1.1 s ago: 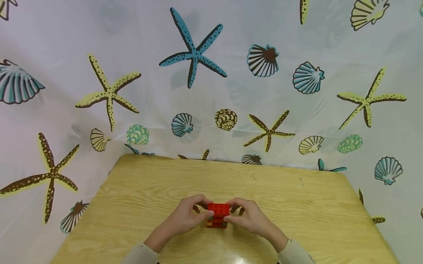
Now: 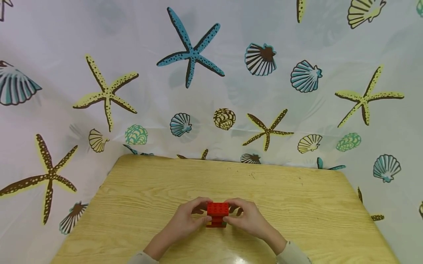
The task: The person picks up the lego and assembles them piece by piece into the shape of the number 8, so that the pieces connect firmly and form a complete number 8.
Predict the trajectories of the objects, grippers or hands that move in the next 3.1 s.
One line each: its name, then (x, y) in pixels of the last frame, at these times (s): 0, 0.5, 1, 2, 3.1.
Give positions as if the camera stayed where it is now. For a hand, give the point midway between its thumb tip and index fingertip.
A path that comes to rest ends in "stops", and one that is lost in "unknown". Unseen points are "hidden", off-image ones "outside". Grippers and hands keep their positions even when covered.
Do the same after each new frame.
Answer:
red lego figure-eight assembly: (217, 214) (218, 209) (221, 200) stops
left hand: (202, 201) (202, 192) (205, 181) (207, 181) (206, 185)
right hand: (211, 203) (212, 192) (215, 182) (215, 180) (214, 184)

